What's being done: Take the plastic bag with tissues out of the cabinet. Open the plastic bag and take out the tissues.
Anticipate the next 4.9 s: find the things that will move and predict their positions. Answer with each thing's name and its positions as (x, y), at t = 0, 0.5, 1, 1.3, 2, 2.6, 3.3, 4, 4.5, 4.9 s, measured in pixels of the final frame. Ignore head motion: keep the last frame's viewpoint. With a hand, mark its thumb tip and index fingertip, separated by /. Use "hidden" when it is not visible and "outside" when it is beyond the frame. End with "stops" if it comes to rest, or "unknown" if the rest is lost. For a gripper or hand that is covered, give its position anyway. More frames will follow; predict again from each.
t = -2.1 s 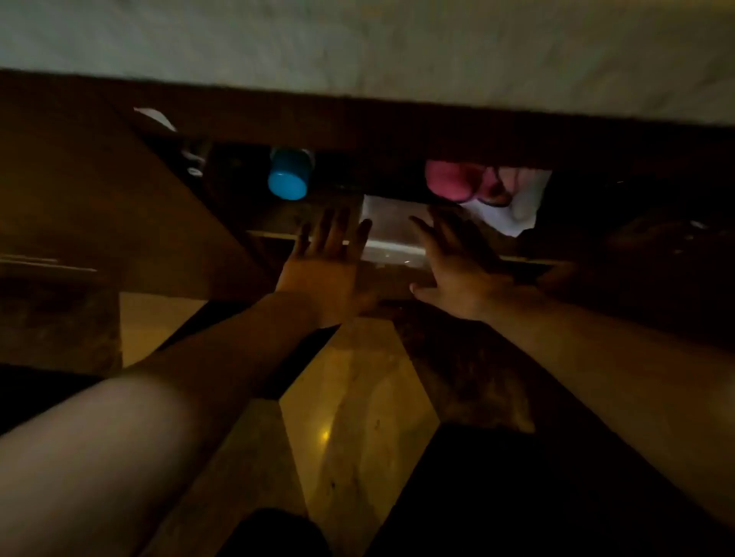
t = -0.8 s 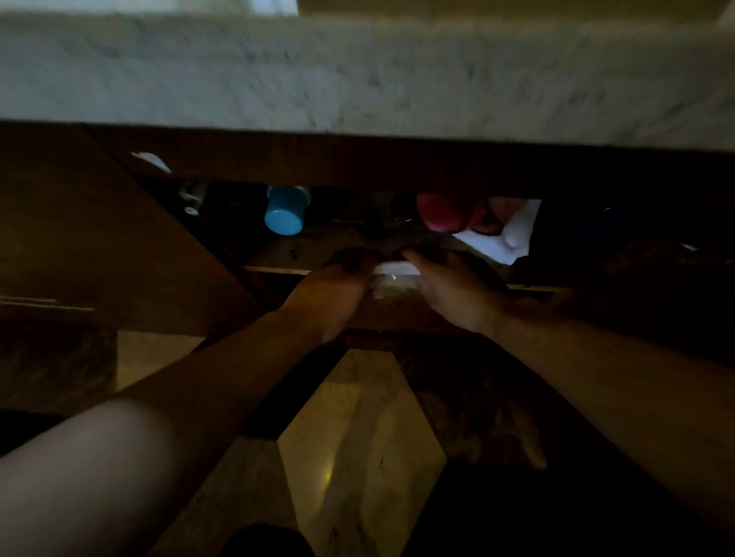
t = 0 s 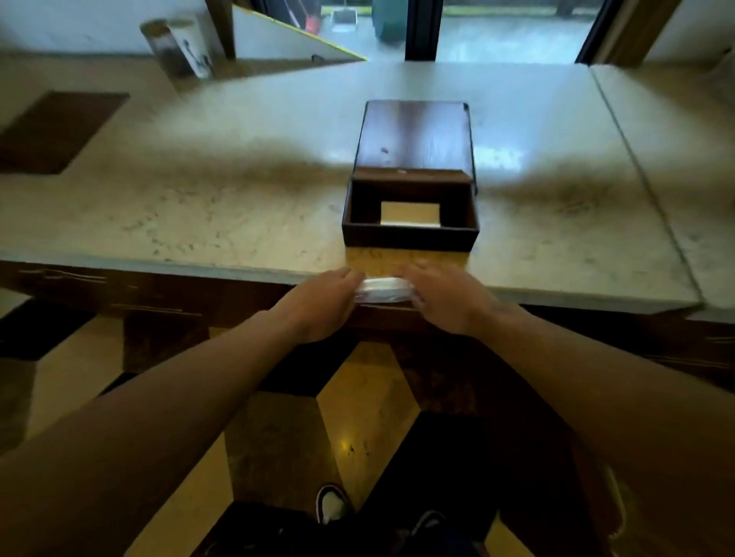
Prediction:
clear plastic zip bag: (384, 291) (424, 178) (353, 182) (315, 165) (305, 191) (302, 162) (314, 156) (319, 157) stops
stack of white tissues: (384, 288) (421, 175) (339, 188) (295, 176) (295, 198) (301, 174) (310, 163) (316, 165) stops
left hand: (363, 295)/(366, 283) (384, 196)/(381, 179) (317, 180)/(314, 180) (283, 175)/(282, 173) (293, 195)/(298, 205) (301, 137)/(303, 146) (316, 138)/(316, 149) (319, 147)/(318, 160) (309, 147)/(315, 161) (315, 156)/(317, 167)
right hand: (412, 291)/(396, 271) (469, 182)/(433, 146) (391, 153)/(383, 150) (345, 139)/(356, 144) (308, 158)/(300, 159) (307, 146)/(298, 138) (316, 144)/(313, 133) (317, 143)/(316, 150) (317, 153)/(320, 153) (318, 153)/(320, 156)

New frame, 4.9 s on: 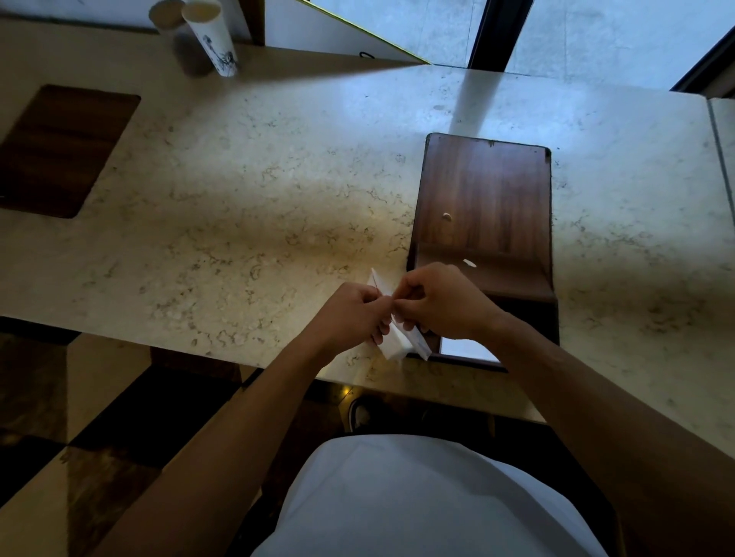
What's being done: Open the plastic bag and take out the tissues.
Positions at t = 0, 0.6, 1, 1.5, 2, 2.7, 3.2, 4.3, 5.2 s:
clear plastic zip bag: (397, 328) (397, 312) (405, 308) (409, 315) (401, 318) (418, 292) (415, 314) (405, 326) (396, 322)
stack of white tissues: (394, 339) (392, 316) (403, 315) (407, 323) (396, 320) (405, 299) (391, 328) (396, 331) (407, 323)
left hand: (387, 301)/(390, 323) (368, 303)/(350, 323) (390, 300)/(378, 324) (399, 297)/(404, 320) (379, 299)/(392, 334) (375, 295)/(378, 309) (383, 307)/(398, 291) (387, 312)/(396, 305) (374, 310)/(383, 300)
right hand: (392, 302)/(394, 307) (428, 287)/(440, 291) (423, 275)/(430, 273) (424, 299)/(419, 307) (398, 306)/(417, 308) (452, 291)/(436, 283) (457, 305)/(447, 301) (431, 324)/(427, 311) (428, 316)/(425, 305)

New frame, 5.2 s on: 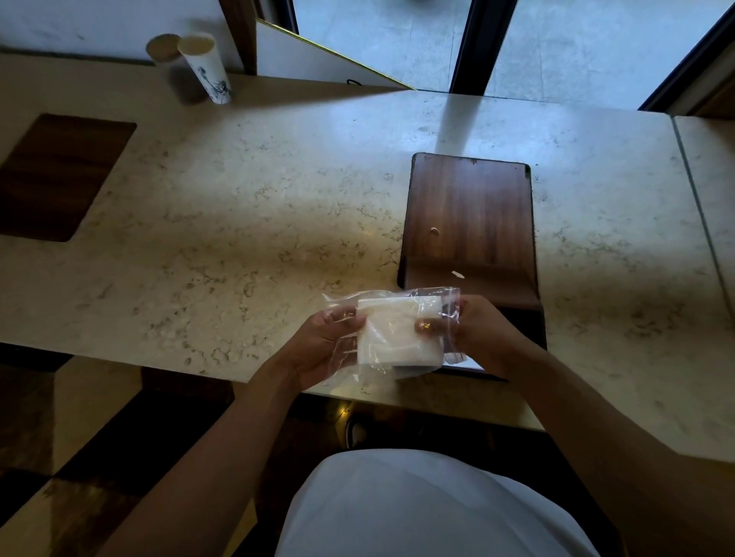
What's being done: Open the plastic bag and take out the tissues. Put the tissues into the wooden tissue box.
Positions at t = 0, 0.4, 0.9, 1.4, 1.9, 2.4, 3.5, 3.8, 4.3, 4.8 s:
clear plastic zip bag: (388, 333) (346, 325) (324, 330) (331, 336) (425, 303) stops
stack of white tissues: (399, 332) (431, 312) (420, 311) (422, 319) (435, 320) (470, 326) (470, 344) stops
dark wooden tissue box with flap: (482, 347) (482, 347) (482, 347) (482, 347) (482, 347) (482, 347) (482, 347) (482, 347) (468, 340) (482, 328)
left hand: (367, 321)/(375, 312) (318, 324)/(327, 316) (309, 333)/(316, 334) (302, 358)/(297, 364) (377, 299)/(379, 310) (444, 312)/(438, 305) (439, 330)/(429, 326) (440, 300)/(434, 296) (416, 272)/(406, 274) (404, 241)/(412, 255)
right hand: (419, 325)/(415, 315) (447, 309)/(446, 291) (436, 308)/(437, 292) (438, 315)/(441, 301) (454, 317)/(453, 304) (485, 327)/(484, 319) (488, 334)/(503, 338) (521, 302)/(523, 311) (533, 292)/(529, 291) (571, 272)/(558, 279)

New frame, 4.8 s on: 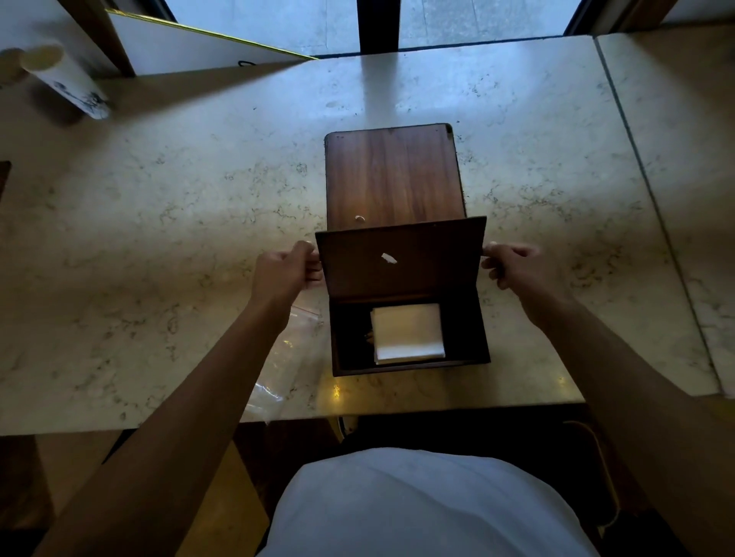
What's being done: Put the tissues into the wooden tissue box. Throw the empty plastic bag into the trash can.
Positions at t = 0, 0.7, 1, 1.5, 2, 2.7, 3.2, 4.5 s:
left hand: (309, 249)/(321, 262) (326, 346)/(330, 339) (329, 346)/(334, 341) (345, 296)/(348, 322) (305, 257)/(339, 298) (327, 320)/(321, 306) (325, 333)/(324, 316) (230, 346)/(223, 333)
right hand: (491, 245)/(479, 255) (488, 327)/(482, 332) (485, 324)/(491, 351) (484, 293)/(470, 322) (501, 261)/(478, 287) (476, 308)/(483, 289) (471, 322)/(477, 303) (287, 339)/(286, 327)

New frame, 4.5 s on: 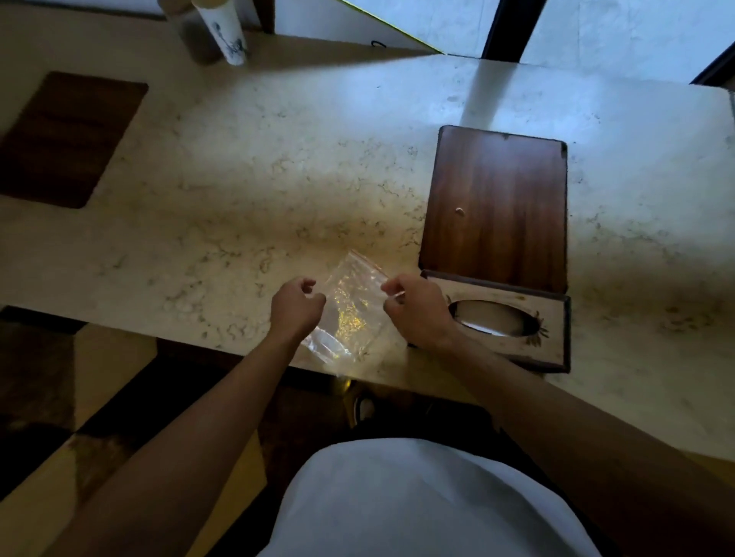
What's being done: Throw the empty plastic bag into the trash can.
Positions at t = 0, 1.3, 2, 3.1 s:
clear plastic zip bag: (348, 312) (342, 305) (484, 345) outside
left hand: (321, 296)/(313, 284) (308, 301)/(322, 305) (434, 304)/(452, 309) outside
right hand: (385, 301)/(384, 291) (374, 300)/(369, 294) (555, 336)/(535, 311) outside

